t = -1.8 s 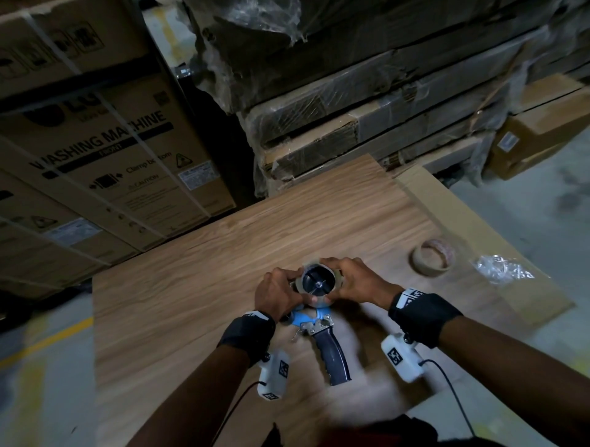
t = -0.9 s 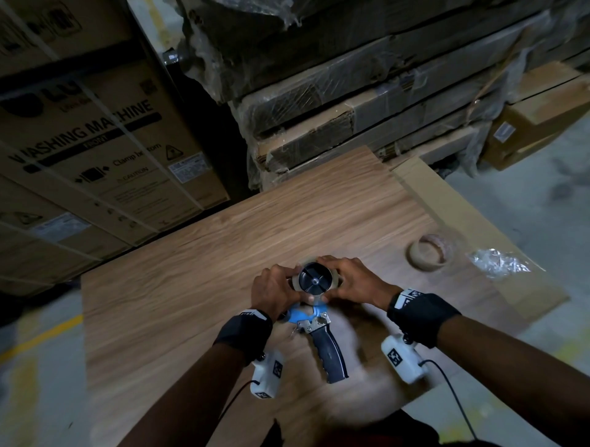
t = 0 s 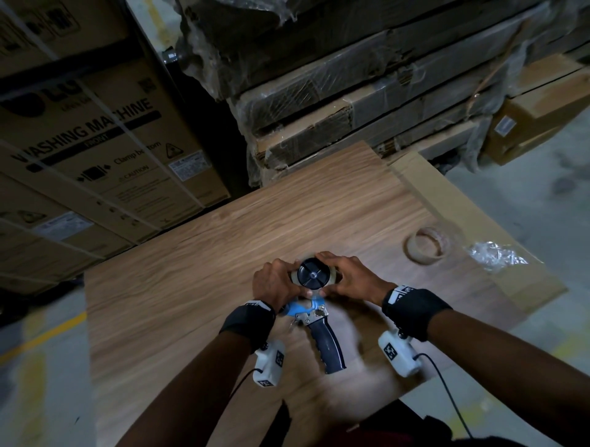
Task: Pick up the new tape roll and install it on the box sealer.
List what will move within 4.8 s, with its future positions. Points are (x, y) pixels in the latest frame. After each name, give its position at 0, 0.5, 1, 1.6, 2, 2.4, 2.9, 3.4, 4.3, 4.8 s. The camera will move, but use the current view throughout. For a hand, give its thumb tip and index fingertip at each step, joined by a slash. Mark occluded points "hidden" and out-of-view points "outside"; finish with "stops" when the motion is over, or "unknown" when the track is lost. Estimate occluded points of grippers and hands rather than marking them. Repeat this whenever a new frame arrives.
clear packing tape roll: (313, 275) (312, 276) (313, 276) (309, 275) (302, 277) (296, 280) (295, 280) (294, 283) (291, 287) (290, 290)
blue and black tape dispenser gun: (313, 317) (312, 316) (313, 317) (311, 313) (309, 316) (306, 317) (304, 316) (305, 320) (283, 325) (282, 329)
left hand: (313, 293)/(299, 265) (306, 299)/(293, 279) (300, 301)/(289, 288) (293, 305)/(285, 293) (291, 314)/(282, 316) (286, 321)/(281, 323) (281, 333)/(273, 315) (275, 333)/(278, 331) (268, 343)/(266, 340) (258, 351)/(261, 348)
right hand: (321, 296)/(321, 255) (320, 293)/(316, 262) (306, 337)/(305, 307) (303, 331)/(313, 306) (303, 329)/(304, 302) (307, 330)/(300, 294) (305, 327)/(311, 283) (306, 328)/(315, 281) (290, 355)/(293, 340) (286, 341)/(294, 337)

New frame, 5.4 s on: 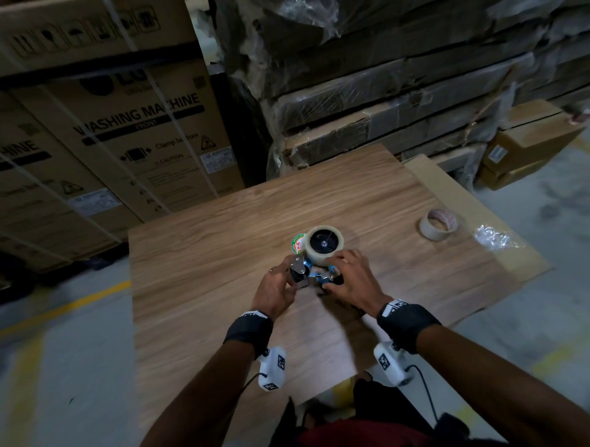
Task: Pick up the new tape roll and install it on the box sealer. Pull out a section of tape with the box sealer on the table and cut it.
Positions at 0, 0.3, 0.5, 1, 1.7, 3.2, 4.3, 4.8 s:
clear packing tape roll: (324, 244) (324, 244) (322, 242) (329, 243) (343, 238) (340, 246) (324, 266) (327, 275)
blue and black tape dispenser gun: (324, 277) (332, 278) (325, 273) (328, 259) (340, 258) (338, 283) (332, 303) (338, 313)
left hand: (295, 294)/(294, 295) (296, 284)/(295, 281) (284, 273)/(284, 272) (283, 258)/(284, 263) (289, 258)/(293, 256) (299, 287)/(305, 284) (299, 296)/(302, 281) (300, 295)/(302, 280)
right hand: (324, 288)/(325, 266) (329, 297)/(338, 291) (316, 287)/(325, 291) (325, 260)/(325, 272) (339, 264)/(341, 273) (335, 297)/(346, 296) (329, 321)/(337, 324) (335, 330)/(346, 330)

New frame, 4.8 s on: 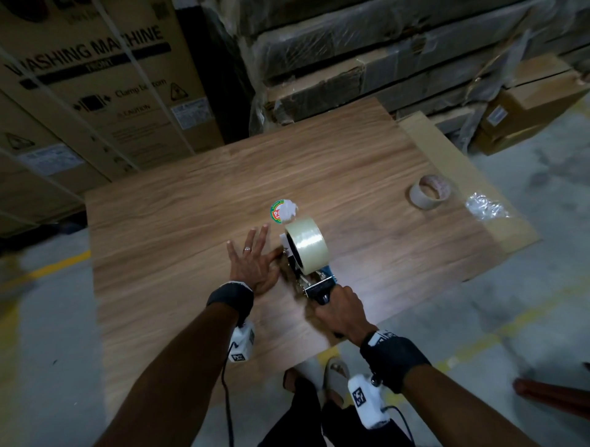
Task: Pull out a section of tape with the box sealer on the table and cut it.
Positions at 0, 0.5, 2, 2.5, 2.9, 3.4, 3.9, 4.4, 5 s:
clear packing tape roll: (306, 245) (318, 268) (333, 292) (334, 295) (341, 305) (350, 314) (356, 336) (359, 351) (350, 356)
blue and black tape dispenser gun: (317, 285) (330, 307) (347, 333) (348, 336) (355, 348) (361, 358) (371, 383) (375, 400) (369, 403)
left hand: (276, 266)/(280, 249) (282, 268)/(287, 238) (303, 297)/(299, 278) (301, 314)/(301, 294) (309, 318)/(303, 291) (319, 349)/(314, 311) stops
right hand: (312, 302)/(325, 302) (322, 328)/(337, 327) (342, 356)/(356, 360) (343, 353)/(353, 364) (351, 368)/(359, 376) (359, 383)/(361, 391) (368, 407)/(376, 419) (373, 425)/(380, 439) (367, 429)/(372, 431)

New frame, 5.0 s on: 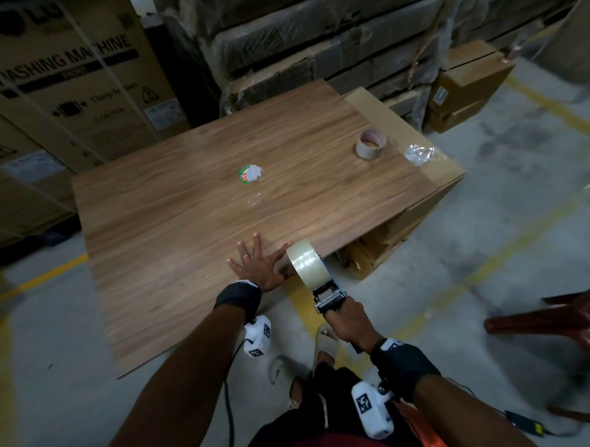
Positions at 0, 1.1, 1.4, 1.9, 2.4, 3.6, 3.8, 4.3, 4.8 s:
clear packing tape roll: (309, 265) (351, 224) (347, 207) (333, 172) (336, 136) (309, 114) (304, 113) (302, 116) (297, 116)
blue and black tape dispenser gun: (327, 298) (351, 265) (346, 250) (323, 203) (328, 162) (301, 138) (296, 136) (293, 137) (287, 133)
left hand: (289, 274)/(284, 244) (289, 277)/(285, 245) (285, 274)/(278, 244) (280, 209)/(275, 191) (286, 173)/(281, 156) (264, 143)/(265, 138) (259, 143)/(265, 137) (258, 144)/(261, 141) (248, 134)/(249, 137)
right hand: (326, 314)/(332, 320) (346, 287)/(356, 295) (340, 268)/(348, 277) (318, 216)/(320, 227) (326, 176)/(325, 184) (298, 149)/(297, 158) (291, 148)/(291, 157) (289, 146)/(288, 155) (286, 139)/(281, 148)

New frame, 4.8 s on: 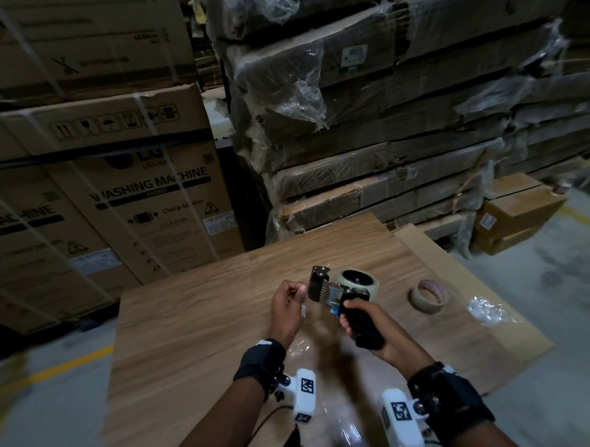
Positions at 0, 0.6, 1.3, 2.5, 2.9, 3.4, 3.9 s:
clear packing tape roll: (358, 283) (347, 287) (347, 290) (333, 290) (333, 278) (338, 250) (329, 247)
blue and black tape dispenser gun: (346, 300) (340, 304) (336, 301) (323, 306) (324, 294) (332, 265) (326, 270)
left hand: (303, 290)/(303, 293) (292, 289)/(294, 291) (290, 280)/(292, 284) (280, 294)/(282, 289) (263, 293)/(268, 289) (264, 297)/(270, 291) (265, 307)/(271, 301)
right hand: (344, 307)/(337, 314) (341, 307)/(336, 318) (338, 303)/(331, 312) (322, 313)/(322, 320) (321, 306)/(321, 310) (329, 280)/(336, 282) (323, 279)/(328, 286)

